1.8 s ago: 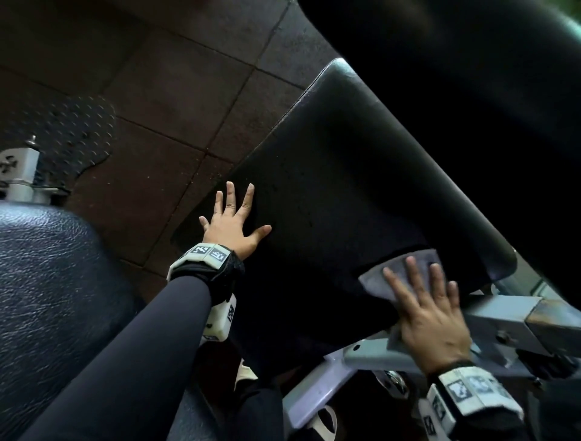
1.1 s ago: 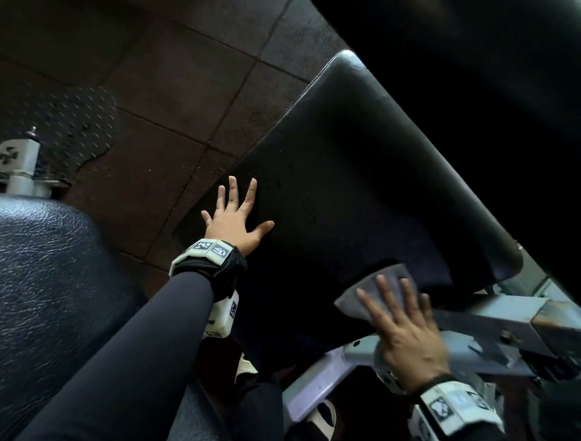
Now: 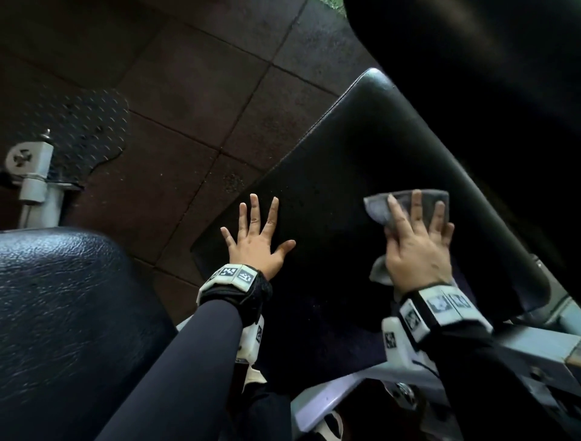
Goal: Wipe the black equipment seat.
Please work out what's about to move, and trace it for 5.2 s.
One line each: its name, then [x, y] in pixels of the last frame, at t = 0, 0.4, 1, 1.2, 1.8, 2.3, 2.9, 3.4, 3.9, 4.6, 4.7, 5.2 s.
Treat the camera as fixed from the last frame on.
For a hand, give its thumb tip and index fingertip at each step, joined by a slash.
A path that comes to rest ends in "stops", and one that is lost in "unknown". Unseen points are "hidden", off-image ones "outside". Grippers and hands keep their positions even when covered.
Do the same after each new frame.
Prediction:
grey cleaning cloth: [408, 225] [358, 280] [355, 230] [365, 277] [348, 237] [348, 239] [294, 175] [360, 164] [311, 219] [301, 190] [311, 210] [357, 311]
left hand: [293, 241]/[274, 199] [293, 241]/[275, 199] [293, 242]/[274, 199] [293, 242]/[274, 200] [294, 238]/[274, 196] [393, 251]/[355, 214] [321, 162]/[293, 144] [389, 164]/[367, 132] [338, 215]/[317, 199] [325, 187]/[305, 162] [334, 213]/[319, 183] [385, 324]/[373, 286]
right hand: [388, 234]/[392, 198] [352, 307]/[328, 264] [338, 242]/[326, 207] [361, 303]/[337, 260] [323, 247]/[325, 207] [417, 220]/[462, 201] [416, 215]/[446, 207] [416, 216]/[442, 215] [418, 213]/[442, 212] [417, 214]/[447, 210] [417, 213]/[447, 209] [417, 220]/[465, 198]

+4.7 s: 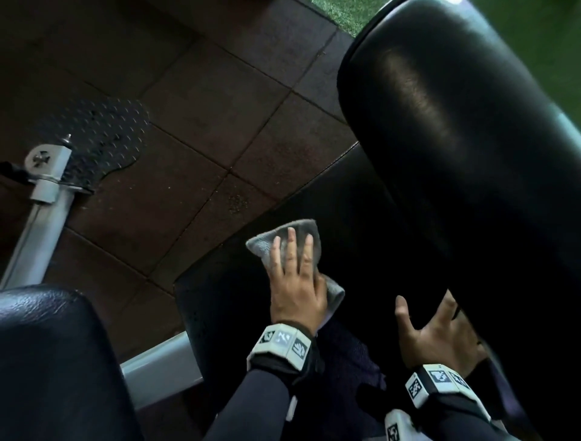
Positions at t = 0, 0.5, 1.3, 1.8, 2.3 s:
grey cleaning cloth: [296, 266] [329, 383] [244, 412] [320, 401] outside
left hand: [319, 272]/[309, 239] [356, 401]/[349, 358] [260, 397]/[237, 375] [352, 394]/[330, 360] [290, 426]/[263, 401]
right hand: [401, 293]/[437, 289] [402, 297]/[457, 281] [402, 297]/[462, 279] stops

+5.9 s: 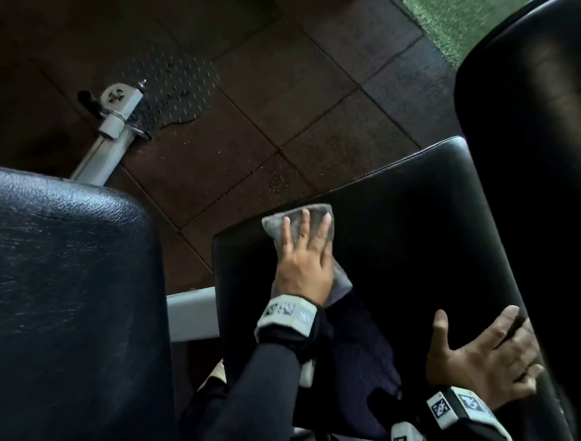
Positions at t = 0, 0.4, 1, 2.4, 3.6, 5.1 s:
grey cleaning cloth: [306, 247] [282, 244] [249, 240] [439, 162] [304, 228] [250, 375]

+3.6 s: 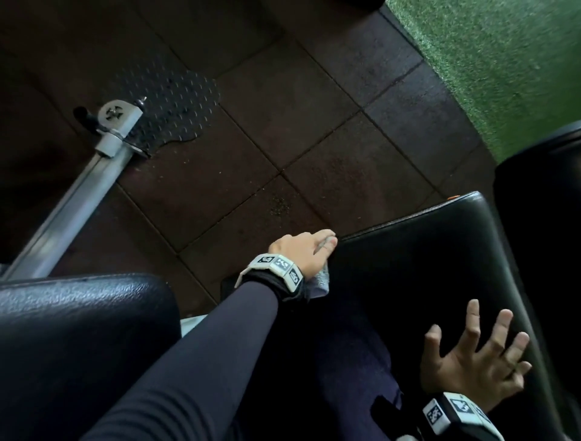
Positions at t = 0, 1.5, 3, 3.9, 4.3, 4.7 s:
grey cleaning cloth: [318, 277] [259, 433] [388, 397] outside outside outside
left hand: [334, 239]/[334, 235] [244, 409]/[217, 395] [326, 370]/[354, 338] [337, 398]/[351, 334] [335, 393]/[352, 331] [333, 401]/[352, 332]
right hand: [437, 327]/[477, 305] [440, 332]/[477, 308] [362, 410]/[401, 383] outside outside outside

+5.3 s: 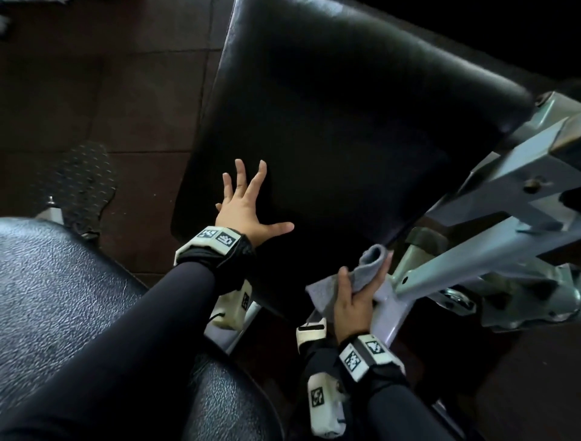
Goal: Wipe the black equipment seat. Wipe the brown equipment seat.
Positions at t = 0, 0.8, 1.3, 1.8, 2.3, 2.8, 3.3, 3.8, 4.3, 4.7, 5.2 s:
grey cleaning cloth: [349, 280] [343, 295] [432, 218] hidden hidden hidden hidden hidden hidden hidden hidden
right hand: [346, 263]/[396, 253] [335, 280]/[363, 268] [423, 207]/[471, 176] unknown

